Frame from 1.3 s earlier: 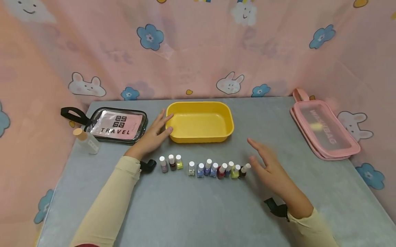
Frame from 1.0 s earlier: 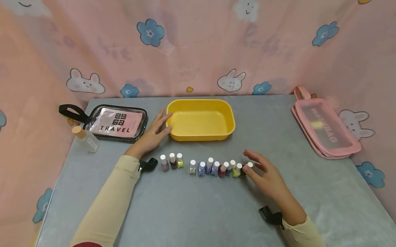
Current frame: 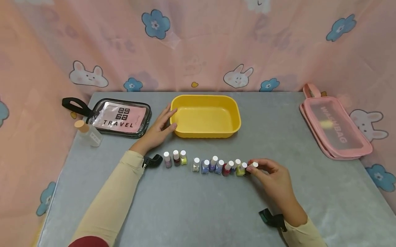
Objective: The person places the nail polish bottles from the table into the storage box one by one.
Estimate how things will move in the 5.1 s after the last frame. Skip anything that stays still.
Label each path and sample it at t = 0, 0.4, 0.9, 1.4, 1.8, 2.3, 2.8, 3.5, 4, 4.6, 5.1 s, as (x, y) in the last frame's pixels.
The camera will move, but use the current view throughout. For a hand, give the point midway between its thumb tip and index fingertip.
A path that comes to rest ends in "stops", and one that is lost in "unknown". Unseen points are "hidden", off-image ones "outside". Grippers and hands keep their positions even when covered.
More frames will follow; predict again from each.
dark brown nail polish bottle: (251, 168) (256, 161) (204, 112) (185, 123) stops
olive yellow nail polish bottle: (242, 169) (242, 169) (242, 169) (242, 169) (242, 169) (242, 169) (242, 169) (241, 169) (245, 167) (213, 120) (193, 124)
right hand: (253, 165) (258, 156) (208, 109) (189, 122) (188, 123) (220, 107) (245, 165) (245, 165) (248, 160) (219, 117) (196, 122)

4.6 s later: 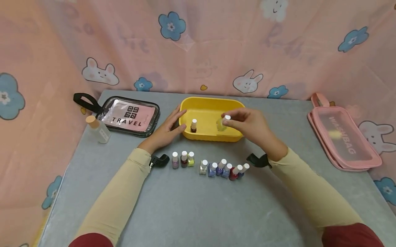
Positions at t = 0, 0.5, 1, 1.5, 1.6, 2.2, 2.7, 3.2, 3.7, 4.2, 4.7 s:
olive yellow nail polish bottle: (223, 123) (202, 127) (199, 128) stops
dark blue nail polish bottle: (243, 171) (243, 171) (243, 171) (243, 171) (243, 171) (243, 171) (242, 171) (252, 163) (214, 119) (205, 127) (204, 127)
right hand: (229, 121) (205, 125) (202, 127) (228, 119) (237, 127) (246, 165) (245, 169) (253, 159) (219, 117) (209, 126) (210, 124)

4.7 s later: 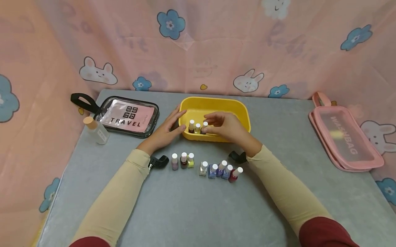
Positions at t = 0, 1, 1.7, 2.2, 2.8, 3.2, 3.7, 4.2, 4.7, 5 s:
red nail polish bottle: (236, 175) (236, 175) (253, 146) (213, 123) (211, 127) stops
periwinkle nail polish bottle: (227, 172) (227, 172) (227, 172) (227, 172) (227, 172) (227, 172) (227, 172) (227, 172) (228, 172) (233, 165)
right hand: (210, 124) (241, 174) (255, 145) (217, 124) (214, 130) (216, 127) (236, 147) (233, 171) (232, 171) (238, 162)

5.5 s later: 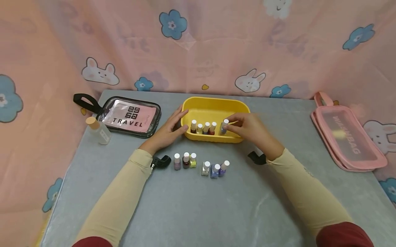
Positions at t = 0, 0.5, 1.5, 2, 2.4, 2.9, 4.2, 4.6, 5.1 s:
periwinkle nail polish bottle: (224, 127) (215, 130) (212, 130) stops
purple nail polish bottle: (223, 169) (223, 169) (223, 169) (223, 169) (224, 168) (227, 159) (218, 129) stops
right hand: (230, 126) (220, 132) (228, 129) (230, 163) (226, 167) (229, 156) (229, 126) (223, 160) (218, 169)

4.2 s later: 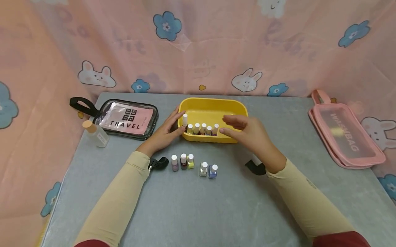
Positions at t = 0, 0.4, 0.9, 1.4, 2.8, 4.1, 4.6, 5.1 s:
blue nail polish bottle: (213, 172) (213, 172) (213, 172) (217, 169) (221, 131) stops
clear silver nail polish bottle: (204, 169) (204, 169) (204, 169) (204, 169) (204, 169) (203, 169) (234, 123) (227, 130)
right hand: (226, 126) (220, 160) (215, 170) (220, 165) (223, 131) (209, 168) (241, 124) (233, 131)

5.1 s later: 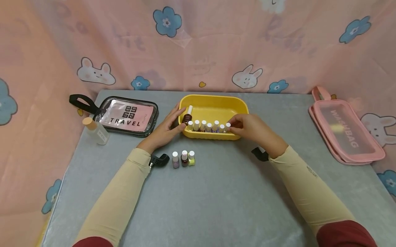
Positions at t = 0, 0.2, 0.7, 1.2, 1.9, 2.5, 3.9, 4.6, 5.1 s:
bright yellow nail polish bottle: (192, 158) (192, 158) (192, 158) (192, 158) (242, 120) (237, 128) stops
dark maroon nail polish bottle: (184, 158) (184, 158) (184, 158) (184, 158) (184, 158) (184, 158) (196, 149) (244, 123) (242, 127)
right hand: (233, 129) (233, 128) (208, 140) (195, 155) (247, 116) (240, 124) (201, 147) (248, 120) (245, 120)

